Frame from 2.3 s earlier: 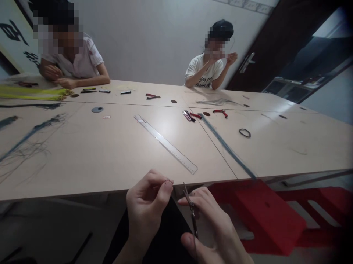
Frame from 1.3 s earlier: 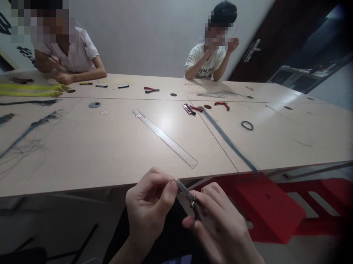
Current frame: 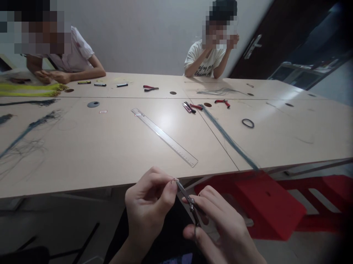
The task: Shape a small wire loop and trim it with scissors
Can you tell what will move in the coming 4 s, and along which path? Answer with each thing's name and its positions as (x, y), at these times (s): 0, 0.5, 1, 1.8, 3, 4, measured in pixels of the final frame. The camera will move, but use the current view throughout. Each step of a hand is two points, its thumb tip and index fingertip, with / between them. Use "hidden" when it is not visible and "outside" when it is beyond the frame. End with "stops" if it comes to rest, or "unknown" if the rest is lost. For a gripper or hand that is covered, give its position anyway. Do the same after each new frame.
small metal scissors: (191, 203) (191, 205) (191, 207) (210, 201) (193, 203) (193, 204)
small thin wire loop: (173, 180) (173, 180) (173, 180) (164, 173) (169, 179) (168, 178)
left hand: (173, 179)/(179, 190) (172, 178)/(178, 189) (172, 178)/(177, 190) (165, 171)/(167, 186) (170, 177)/(174, 193) (169, 177)/(171, 194)
right hand: (199, 219)/(187, 205) (197, 220)/(191, 216) (194, 223)/(199, 233) (206, 231)/(197, 217) (200, 219)/(203, 228) (201, 220)/(201, 229)

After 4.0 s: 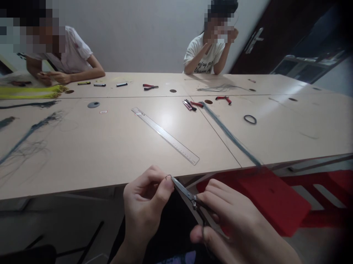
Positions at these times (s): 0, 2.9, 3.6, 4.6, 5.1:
small metal scissors: (195, 202) (188, 199) (192, 204) stops
right hand: (204, 218)/(204, 227) (200, 220)/(195, 220) (207, 221)/(197, 228) (202, 223)/(197, 229) (198, 224)/(200, 233)

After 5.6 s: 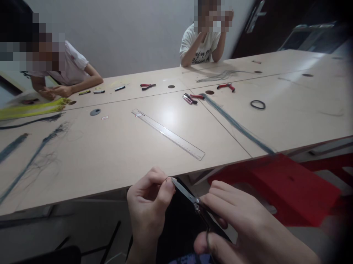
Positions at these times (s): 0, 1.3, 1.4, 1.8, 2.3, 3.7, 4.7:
small metal scissors: (197, 205) (198, 204) (197, 204) (201, 203) (222, 165) (247, 236) hidden
small thin wire loop: (169, 178) (168, 178) (168, 178) (170, 174) (167, 172) (170, 155) (174, 159)
left hand: (171, 175)/(172, 194) (171, 176)/(172, 196) (171, 175)/(171, 195) (170, 172)/(169, 190) (170, 169)/(167, 189) (176, 154)/(186, 167) (178, 159)/(179, 177)
right hand: (212, 222)/(203, 228) (211, 223)/(209, 232) (209, 222)/(206, 230) (194, 227)/(207, 226) (211, 173)/(213, 155) outside/(211, 248) unknown

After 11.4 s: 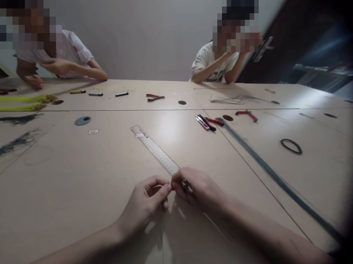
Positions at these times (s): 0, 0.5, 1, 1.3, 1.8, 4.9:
small metal scissors: (185, 185) (188, 184) (187, 188) (186, 192) (187, 194) (280, 163)
right hand: (169, 183)/(174, 186) (175, 183)/(175, 189) (177, 182)/(178, 191) (178, 180)/(177, 189) (177, 183)/(176, 192) (303, 164)/(257, 184)

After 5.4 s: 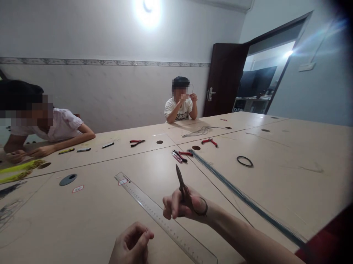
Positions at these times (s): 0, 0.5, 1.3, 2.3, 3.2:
small metal scissors: (185, 193) (173, 189) (176, 188) (135, 136) (135, 178)
small thin wire loop: (148, 232) (148, 233) (106, 144) (88, 168) (89, 172)
left hand: (156, 227)/(151, 241) (155, 227)/(151, 239) (116, 145)/(118, 153) (98, 167)/(95, 179) (101, 171)/(89, 182)
right hand: (189, 198)/(178, 214) (175, 185)/(166, 200) (168, 195)/(160, 199) (173, 129)/(113, 137) (120, 219)/(115, 176)

